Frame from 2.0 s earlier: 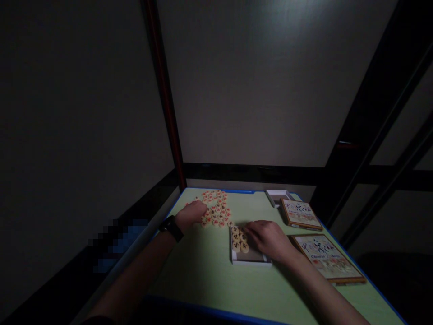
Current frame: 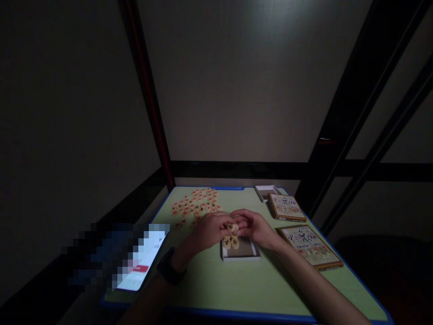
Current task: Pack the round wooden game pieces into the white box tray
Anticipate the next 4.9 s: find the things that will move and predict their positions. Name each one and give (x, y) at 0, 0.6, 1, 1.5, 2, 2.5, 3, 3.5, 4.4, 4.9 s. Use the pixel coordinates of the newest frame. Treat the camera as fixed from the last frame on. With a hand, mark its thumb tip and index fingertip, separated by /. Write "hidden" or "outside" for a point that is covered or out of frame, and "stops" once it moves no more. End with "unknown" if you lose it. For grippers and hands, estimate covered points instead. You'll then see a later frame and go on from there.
round wooden piece with black character: (232, 227) (233, 229) (233, 232) (230, 226) (233, 231) (230, 236) (228, 249) (228, 250) stops
left hand: (233, 232)/(236, 226) (234, 233)/(239, 231) (237, 238)/(241, 235) (232, 234)/(233, 226) (231, 243)/(231, 234) (229, 242)/(231, 230) (218, 207)/(212, 215) (222, 211)/(216, 214) (221, 217)/(216, 220) (226, 239)/(217, 257)
right hand: (234, 236)/(231, 218) (234, 238)/(231, 216) (234, 242)/(229, 216) (236, 236)/(233, 213) (231, 238)/(227, 227) (230, 240)/(225, 236) (232, 254)/(225, 248) (227, 257)/(226, 255) (228, 267)/(229, 248) (231, 264)/(228, 251)

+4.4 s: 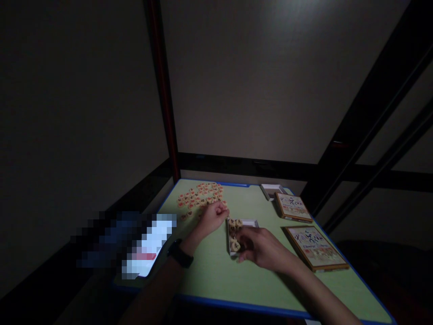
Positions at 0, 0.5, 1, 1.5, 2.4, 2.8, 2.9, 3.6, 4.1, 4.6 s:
left hand: (229, 212)/(224, 215) (233, 234)/(225, 250) (231, 237)/(226, 252) (230, 237)/(226, 253) (199, 200)/(200, 198) (202, 198)/(205, 198) (211, 204)/(215, 205) (235, 230)/(237, 230) (211, 200)/(214, 202) (228, 202)/(228, 203)
right hand: (235, 261)/(235, 243) (238, 258)/(234, 246) (243, 260)/(238, 251) (257, 232)/(253, 230) (219, 205)/(219, 205) (216, 211)/(215, 209) (218, 209)/(216, 209) (205, 202)/(200, 201) (210, 194)/(206, 189) (232, 207)/(229, 201)

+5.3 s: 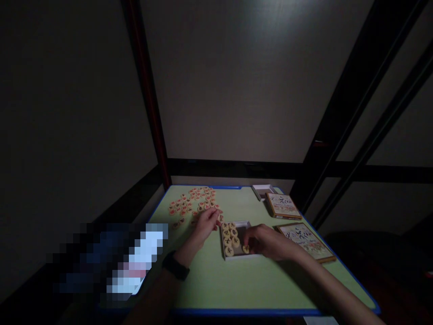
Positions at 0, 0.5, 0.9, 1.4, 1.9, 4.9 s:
round wooden piece with black character: (246, 248) (240, 250) (237, 251) (237, 251) (238, 250) (245, 261)
round wooden game piece: hidden hidden (222, 215) (231, 224) hidden hidden
left hand: (223, 211)/(221, 215) (222, 214)/(222, 217) (225, 211)/(223, 213) (233, 221)/(232, 215) (216, 217)/(217, 225) unknown
right hand: (256, 250)/(245, 250) (253, 247)/(244, 246) (247, 245)/(242, 241) (230, 230)/(229, 223) (240, 257)/(242, 256) (210, 189)/(208, 192)

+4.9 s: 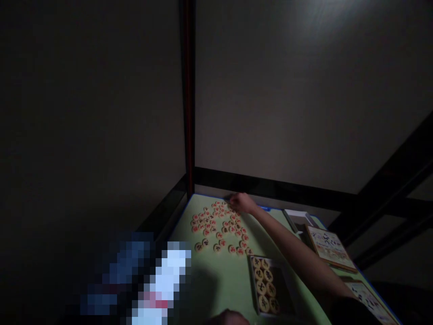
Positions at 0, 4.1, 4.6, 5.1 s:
right hand: (234, 205)/(231, 207) (207, 208)/(200, 209) (188, 226)/(185, 224) (195, 235)/(193, 238)

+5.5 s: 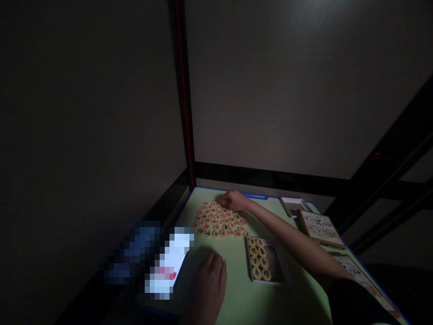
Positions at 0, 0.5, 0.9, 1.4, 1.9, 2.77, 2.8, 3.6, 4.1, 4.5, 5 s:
round wooden piece with red character: hidden hidden hidden hidden hidden hidden hidden (258, 230) (263, 237) (267, 240) (266, 242)
left hand: (218, 265)/(224, 266) (210, 240)/(213, 236) (213, 241)/(217, 237) (228, 244)/(230, 240) (237, 224)/(237, 223) (234, 220)/(238, 222) (234, 220)/(238, 222) (258, 234)/(259, 231) (269, 245)/(266, 232) (257, 232)/(260, 225) (247, 230)/(252, 231)
right hand: (226, 206)/(222, 208) (243, 216)/(243, 222) unknown

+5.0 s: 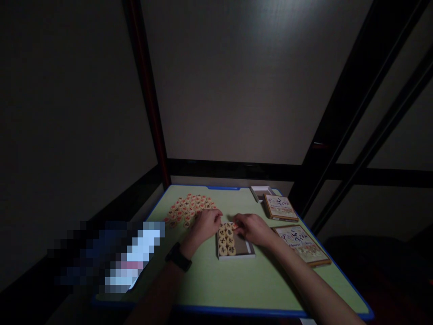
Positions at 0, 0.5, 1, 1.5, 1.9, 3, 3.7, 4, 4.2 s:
left hand: (218, 217)/(223, 218) (219, 219)/(224, 219) (222, 222)/(227, 223) (201, 206)/(203, 207) (191, 203)/(193, 202) (210, 207)/(211, 210) (203, 210)/(204, 213) stops
right hand: (237, 230)/(234, 223) (236, 228)/(237, 229) (238, 228)/(236, 228) (231, 211)/(230, 213) (221, 214)/(217, 216) (220, 208)/(214, 204) (208, 197)/(205, 197) (205, 197)/(200, 198) (204, 198)/(200, 197)

